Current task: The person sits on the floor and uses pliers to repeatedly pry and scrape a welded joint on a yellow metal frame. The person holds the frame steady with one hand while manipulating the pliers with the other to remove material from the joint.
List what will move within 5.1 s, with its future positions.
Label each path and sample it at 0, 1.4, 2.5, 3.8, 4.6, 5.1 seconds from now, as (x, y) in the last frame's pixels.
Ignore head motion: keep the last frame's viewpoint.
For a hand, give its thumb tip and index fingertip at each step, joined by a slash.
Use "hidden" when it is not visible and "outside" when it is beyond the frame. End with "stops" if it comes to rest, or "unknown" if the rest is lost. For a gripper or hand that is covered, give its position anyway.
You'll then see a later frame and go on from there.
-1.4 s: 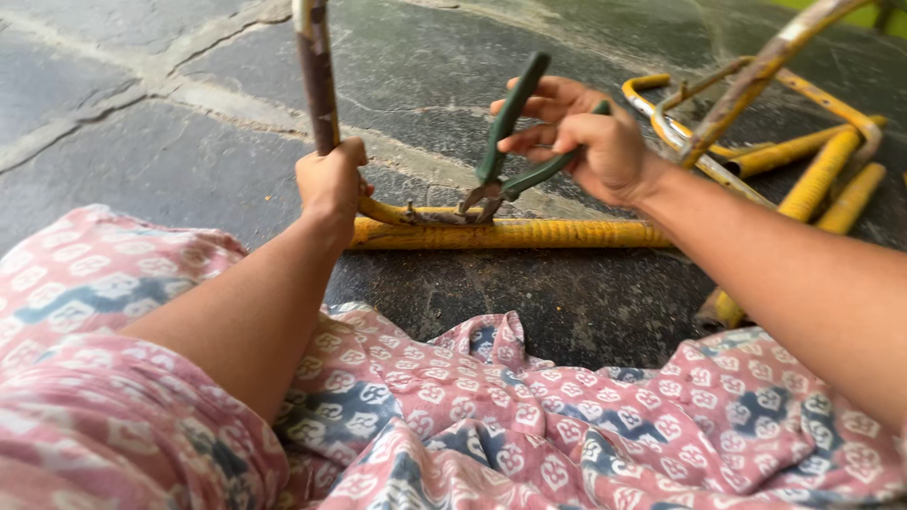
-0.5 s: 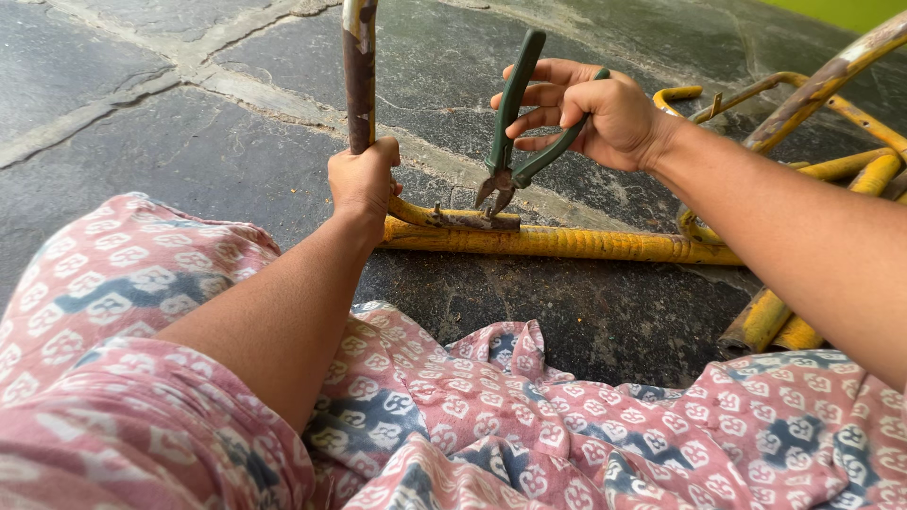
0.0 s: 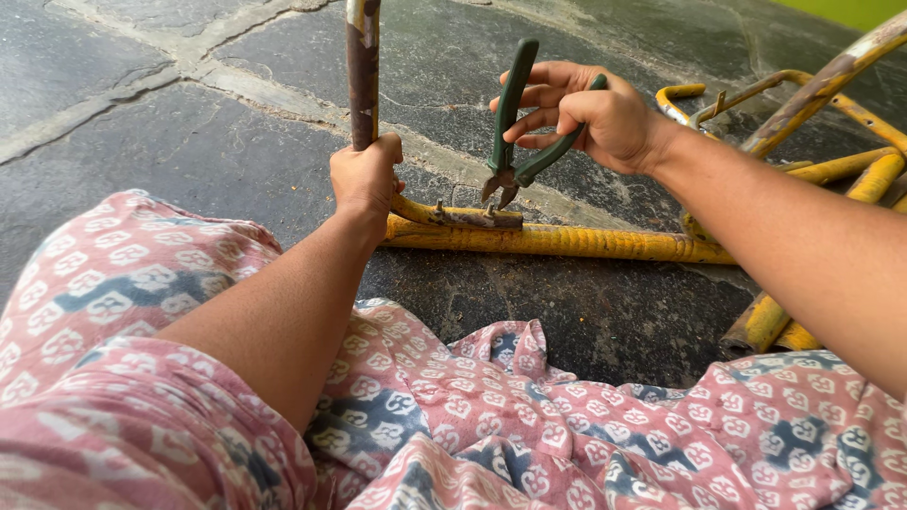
green-handled pliers: (510, 153) (499, 153) (517, 143) (497, 151) (509, 216) (535, 243)
yellow metal frame with arched tube: (553, 241) (547, 238) (554, 241) (552, 242) (600, 243) (572, 243)
right hand: (568, 124)/(501, 82) (535, 109)/(484, 93) (573, 109)/(535, 71) (535, 118)/(488, 102) (506, 203)/(497, 180) (564, 228)/(552, 213)

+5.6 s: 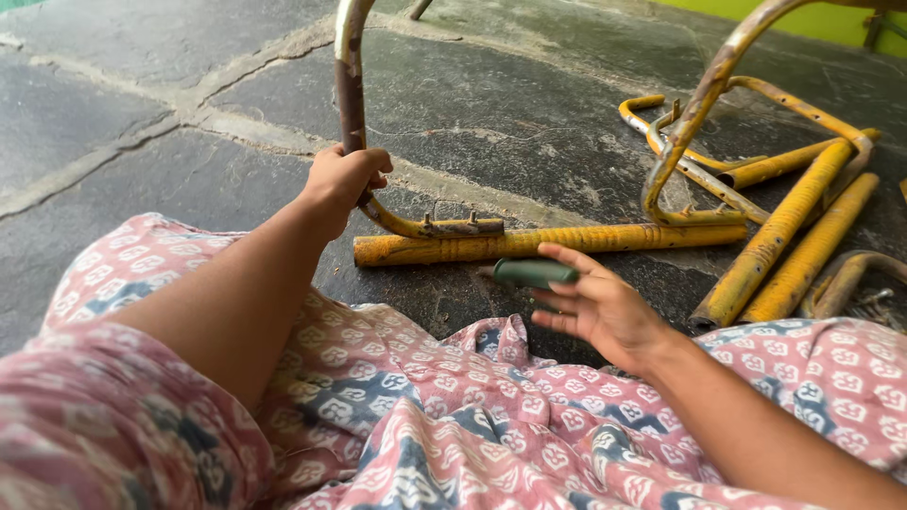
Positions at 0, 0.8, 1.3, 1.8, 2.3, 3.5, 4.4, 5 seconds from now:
green-handled pliers: (527, 272) (567, 273) (536, 257) (491, 292) (561, 238) (495, 277) (543, 257) (502, 278)
yellow metal frame with arched tube: (550, 242) (551, 254) (541, 223) (538, 224) (535, 226) (549, 219) stops
left hand: (385, 162)/(376, 166) (389, 167)/(375, 180) (381, 168)/(380, 194) (388, 177)/(385, 201) (393, 181)/(387, 205) (396, 181)/(392, 206) stops
right hand: (559, 284)/(539, 254) (547, 319)/(572, 290) (512, 314)/(538, 269) (488, 341)/(519, 276) (550, 289)/(580, 227) (495, 314)/(553, 251) (513, 299)/(574, 252) (502, 316)/(544, 251)

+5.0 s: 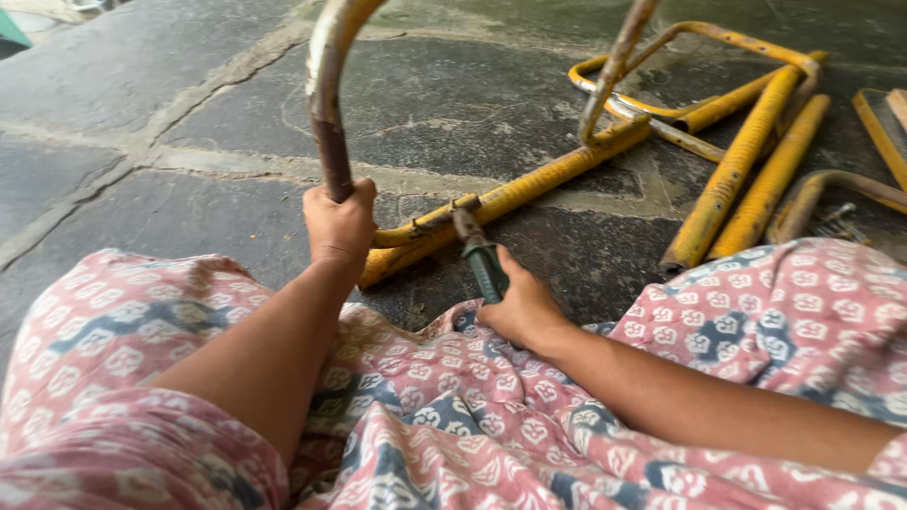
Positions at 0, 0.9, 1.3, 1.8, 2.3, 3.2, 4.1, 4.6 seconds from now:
green-handled pliers: (482, 262) (482, 249) (485, 255) (478, 254) (529, 224) (512, 281) (510, 272) (510, 272)
right hand: (488, 298)/(517, 230) (488, 304)/(513, 237) (493, 301)/(510, 233) (499, 299)/(510, 242) (497, 277)/(541, 218) (522, 297)/(518, 284) (528, 293)/(532, 261) (503, 329)/(528, 297)

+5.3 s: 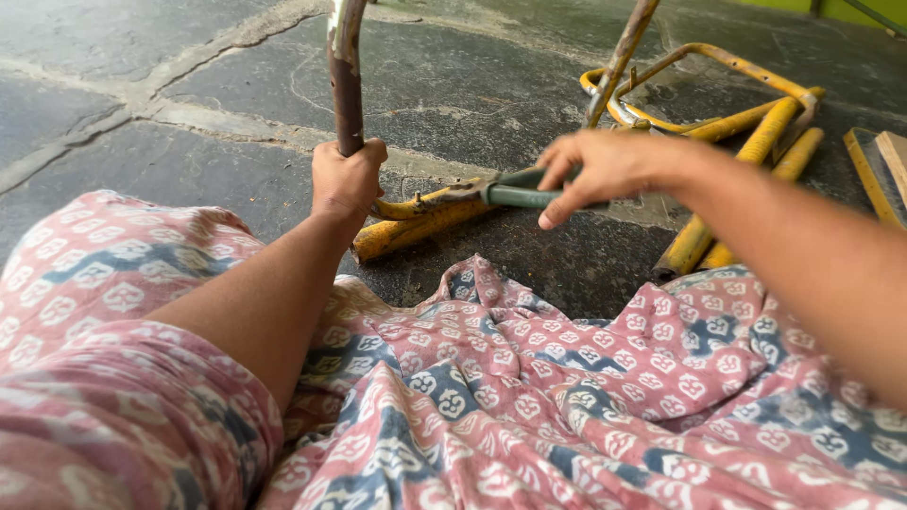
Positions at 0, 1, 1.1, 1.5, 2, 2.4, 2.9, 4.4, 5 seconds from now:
green-handled pliers: (514, 191) (480, 214) (490, 221) (511, 237) (491, 223) (485, 218) (478, 219) (511, 280) (545, 263)
right hand: (551, 225)/(553, 208) (485, 204)/(505, 178) (497, 184)/(526, 188) (544, 182)/(533, 208) (499, 174)/(517, 173) (516, 195)/(518, 182) (469, 181)/(511, 165) (491, 252)/(528, 244) (537, 217)/(540, 228)

